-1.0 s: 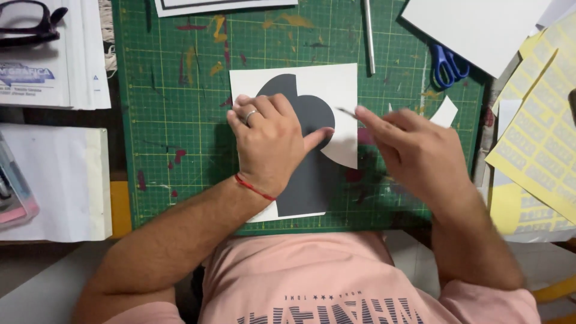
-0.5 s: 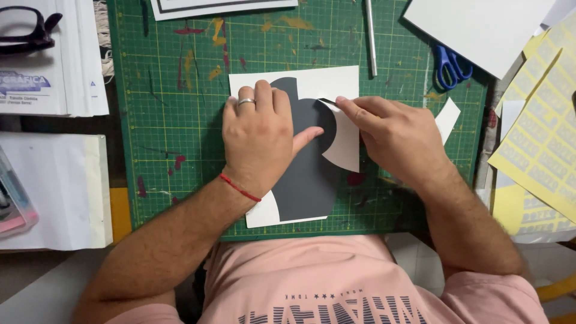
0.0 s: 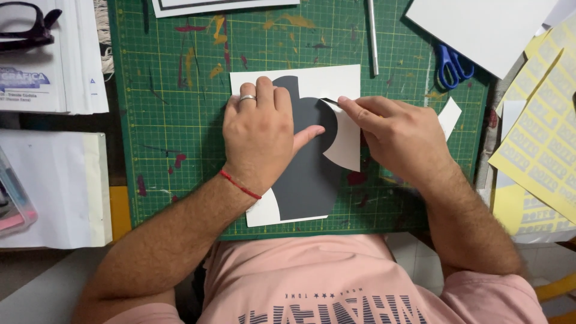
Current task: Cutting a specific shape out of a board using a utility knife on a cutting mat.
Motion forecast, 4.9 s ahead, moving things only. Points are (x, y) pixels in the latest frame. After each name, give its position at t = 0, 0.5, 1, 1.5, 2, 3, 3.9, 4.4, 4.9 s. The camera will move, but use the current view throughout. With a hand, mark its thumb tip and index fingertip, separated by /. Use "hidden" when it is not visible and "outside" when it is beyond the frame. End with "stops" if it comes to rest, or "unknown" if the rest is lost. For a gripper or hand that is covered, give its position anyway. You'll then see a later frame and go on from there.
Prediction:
yellow utility knife: (355, 106) (355, 106) (356, 107) (359, 111) (360, 113) (362, 121) (361, 128) (361, 132) (360, 137)
left hand: (324, 131)/(274, 103) (324, 132)/(273, 103) (329, 140)/(302, 64) stops
right hand: (365, 118)/(341, 101) (365, 118)/(340, 99) (373, 126)/(338, 97) (378, 132)/(341, 100) (381, 134)/(341, 102) (384, 143)/(346, 109) (374, 150)/(348, 114) (377, 158)/(348, 117) (365, 164)/(350, 121)

